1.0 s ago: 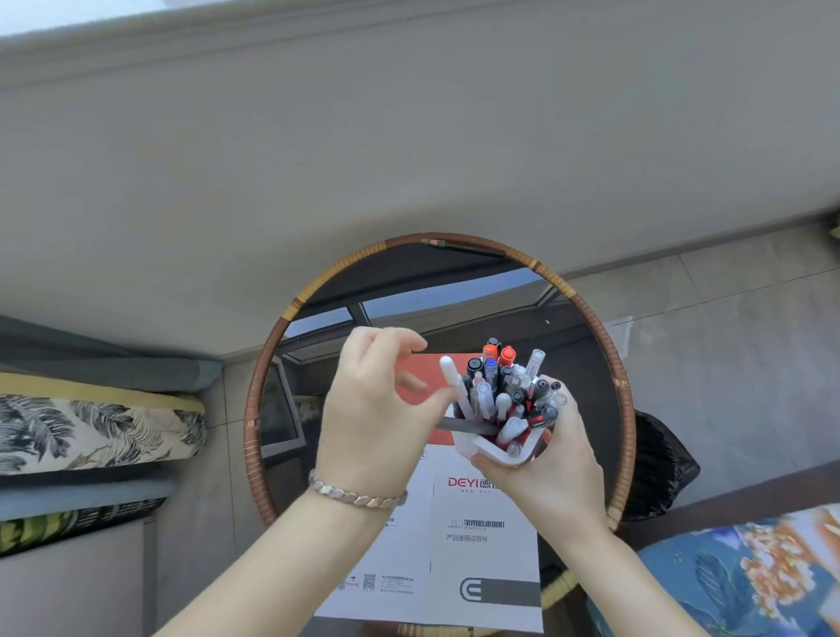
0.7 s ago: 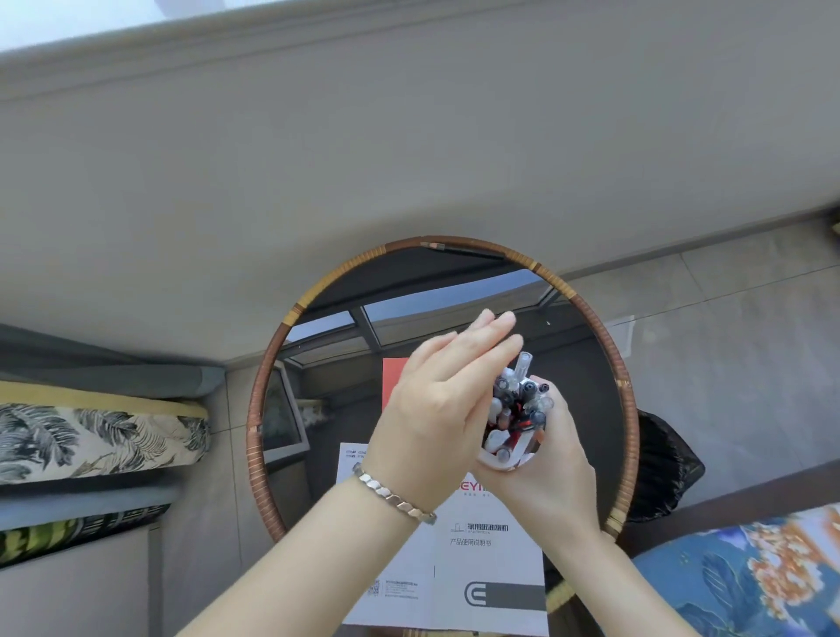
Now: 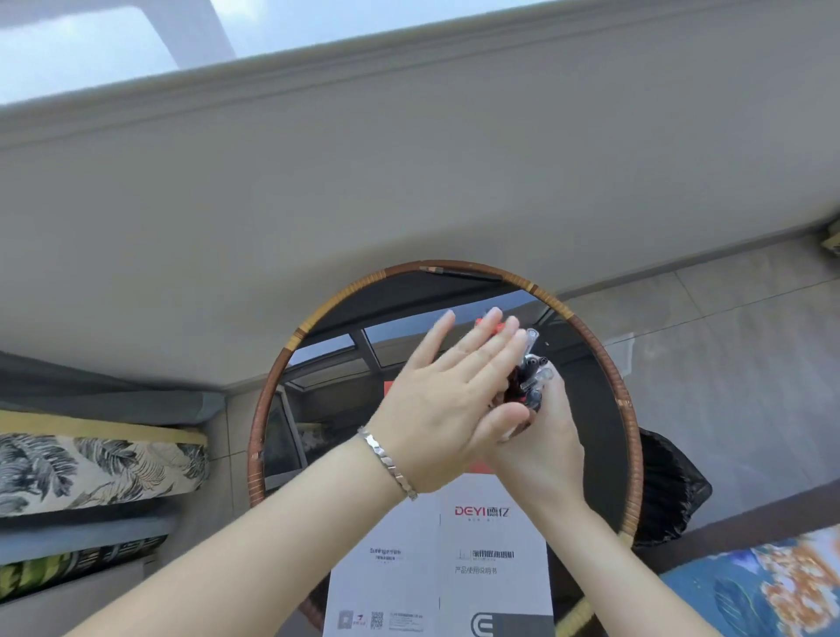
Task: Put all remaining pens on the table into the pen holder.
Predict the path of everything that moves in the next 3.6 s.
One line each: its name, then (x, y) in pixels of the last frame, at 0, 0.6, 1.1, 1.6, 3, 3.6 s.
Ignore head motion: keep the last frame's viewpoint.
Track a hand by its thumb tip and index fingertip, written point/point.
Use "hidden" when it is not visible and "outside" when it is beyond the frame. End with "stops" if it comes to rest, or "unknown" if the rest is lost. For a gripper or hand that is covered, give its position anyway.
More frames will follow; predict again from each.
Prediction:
white pen holder with pens: (521, 384) (502, 306) (519, 305) (470, 378) (432, 413) (426, 418)
slim black pen: (465, 273) (470, 266) (472, 263) (372, 264) hidden hidden
left hand: (527, 385)/(519, 338) (456, 275)/(458, 268) (459, 280)/(451, 272) (349, 267)/(354, 270) (439, 456)/(425, 364) (376, 435)/(380, 405)
right hand: (465, 404)/(494, 381) (473, 318)/(508, 297) (493, 323)/(528, 297) (417, 412)/(476, 370) (460, 485)/(470, 405) (477, 478)/(482, 441)

